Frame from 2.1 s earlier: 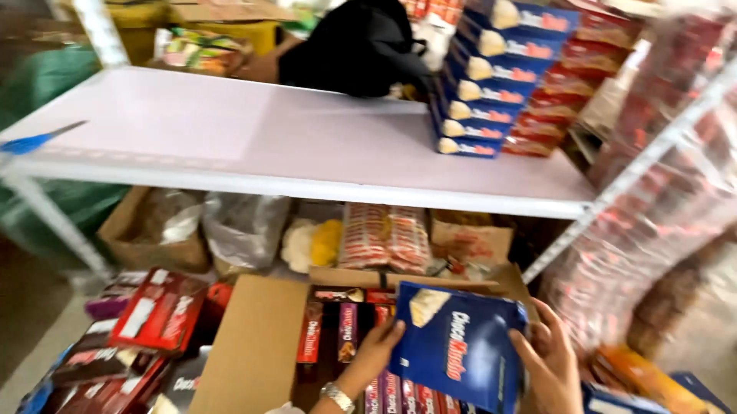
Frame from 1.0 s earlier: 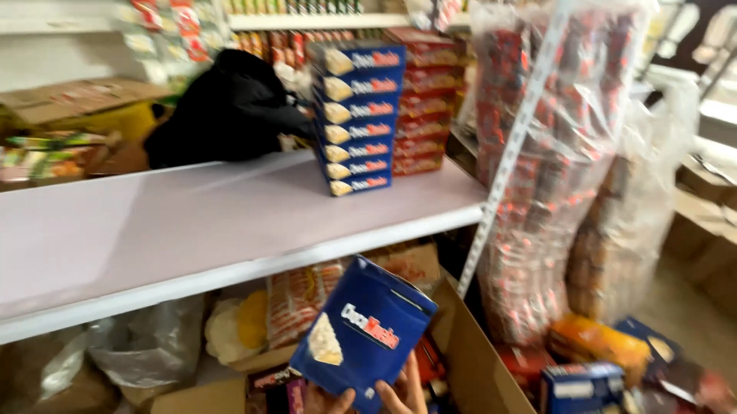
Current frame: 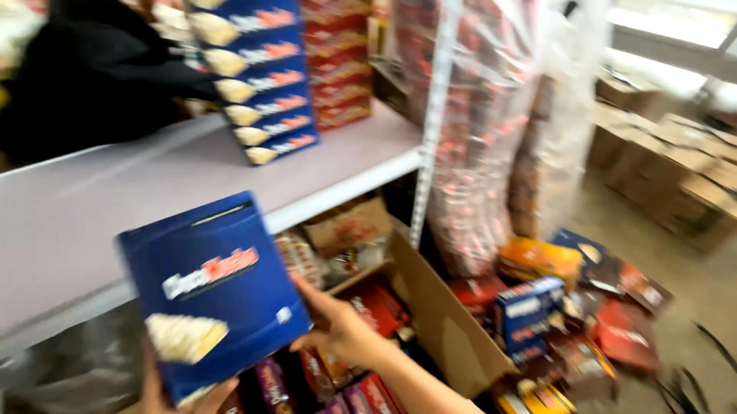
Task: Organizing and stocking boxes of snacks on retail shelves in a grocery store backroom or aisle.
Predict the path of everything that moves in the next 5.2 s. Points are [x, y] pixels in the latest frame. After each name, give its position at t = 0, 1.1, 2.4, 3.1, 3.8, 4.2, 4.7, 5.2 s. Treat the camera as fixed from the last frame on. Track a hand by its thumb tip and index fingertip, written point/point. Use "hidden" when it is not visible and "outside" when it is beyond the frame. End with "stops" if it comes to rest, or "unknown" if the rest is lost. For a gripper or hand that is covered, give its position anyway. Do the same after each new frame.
blue Choco Mucho box: [213, 293] [174, 170] hidden [150, 197] stops
blue Choco Mucho box: hidden hidden [405, 390] [419, 384] [415, 371] outside [303, 393] [169, 383]
left hand: [225, 373]/[158, 324] [168, 203]/[161, 196] [269, 413]/[259, 389] outside/[270, 405] outside/[320, 387] outside/[329, 398] outside/[260, 397] outside/[172, 382]
right hand: [292, 353]/[291, 277] [249, 178]/[239, 167] [322, 392]/[313, 388] [417, 378]/[424, 358] [437, 348]/[438, 311] [400, 349]/[385, 318] outside/[381, 362] [310, 377]/[311, 287]

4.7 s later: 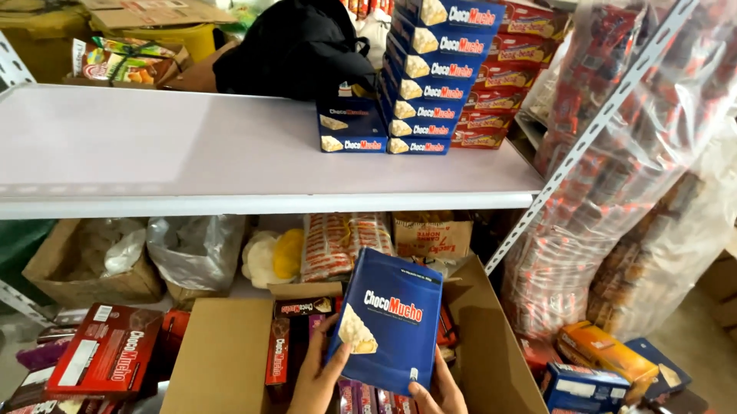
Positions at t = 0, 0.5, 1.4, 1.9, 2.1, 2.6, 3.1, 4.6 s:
blue Choco Mucho box: [388, 320] [364, 242] [354, 114] [356, 110] [356, 108] [354, 110] [356, 110] [378, 121]
stack of red Beng-Beng boxes: [503, 78] [503, 78] [503, 78] [503, 78] [503, 78] [503, 78] [503, 78] [539, 78]
left hand: [348, 347]/[339, 316] [341, 315]/[310, 263] [334, 143]/[316, 117] [334, 132]/[321, 113] [333, 133]/[323, 121] [329, 139]/[321, 135] [331, 139]/[322, 137] [504, 158]/[466, 140]
right hand: [413, 382]/[431, 345] [402, 308]/[426, 245] [386, 144]/[395, 125] [395, 136]/[397, 127] [397, 147]/[395, 144] [391, 152]/[386, 150] [395, 145]/[393, 140] [505, 144]/[510, 126]

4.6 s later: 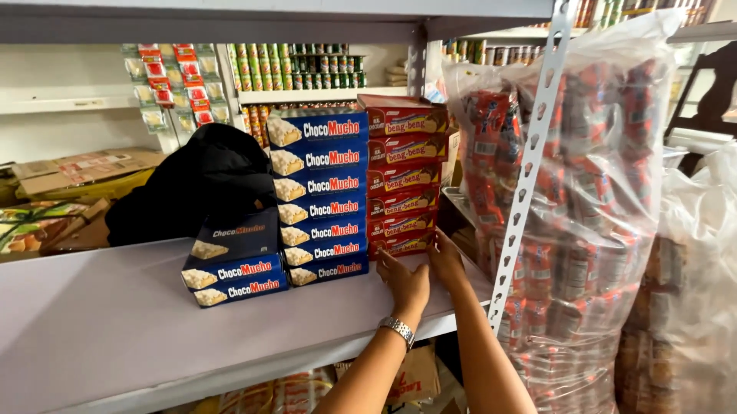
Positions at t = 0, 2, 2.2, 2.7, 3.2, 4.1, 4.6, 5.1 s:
stack of red Beng-Beng boxes: [403, 181] [414, 197] stops
right hand: [426, 245]/[428, 223] outside/[473, 400] outside outside outside outside unknown

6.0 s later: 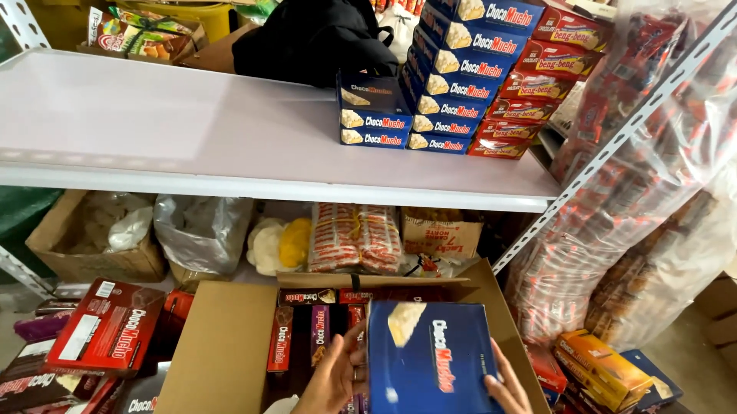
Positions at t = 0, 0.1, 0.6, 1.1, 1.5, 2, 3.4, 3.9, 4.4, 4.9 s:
blue Choco Mucho box: [431, 359] [439, 365] [405, 322] [388, 305] [396, 244] [381, 121] [389, 82] [389, 82] [381, 80] [381, 80]
left hand: [338, 333]/[369, 325] [358, 343]/[371, 328] [360, 358]/[357, 317] [331, 316]/[347, 314] [371, 311]/[345, 258] [360, 162]/[340, 128] [355, 100]/[350, 96] [354, 101]/[349, 96] [353, 106]/[347, 101] [379, 261]/[371, 242]
right hand: [485, 377]/[490, 341] [500, 370]/[493, 339] unknown

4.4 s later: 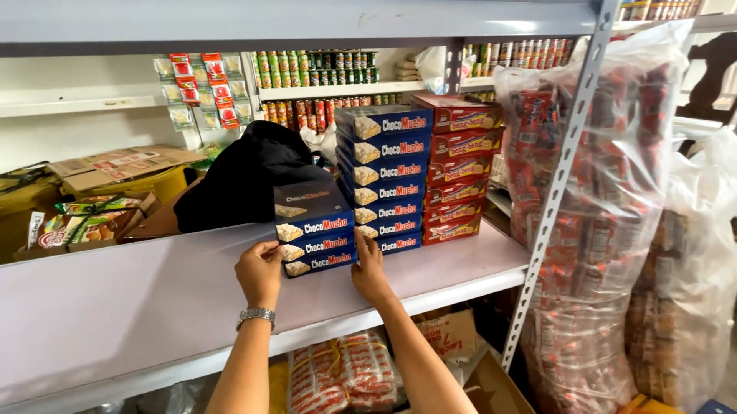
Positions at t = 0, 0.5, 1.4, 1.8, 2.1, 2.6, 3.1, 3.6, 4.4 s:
left hand: [281, 245]/[275, 242] outside/[326, 393] outside outside outside outside outside outside outside
right hand: [358, 267]/[357, 228] outside outside outside outside outside outside outside outside

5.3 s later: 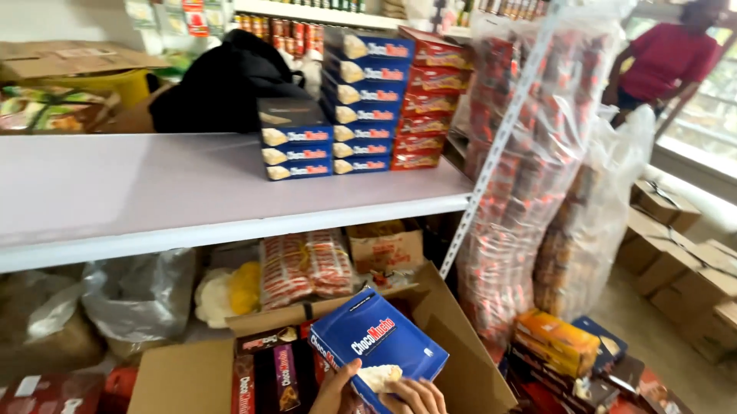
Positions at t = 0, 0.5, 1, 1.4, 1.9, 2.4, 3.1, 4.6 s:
blue Choco Mucho box: [379, 348] [352, 306] [321, 257] [290, 172] [295, 131] [301, 115] [302, 103] hidden

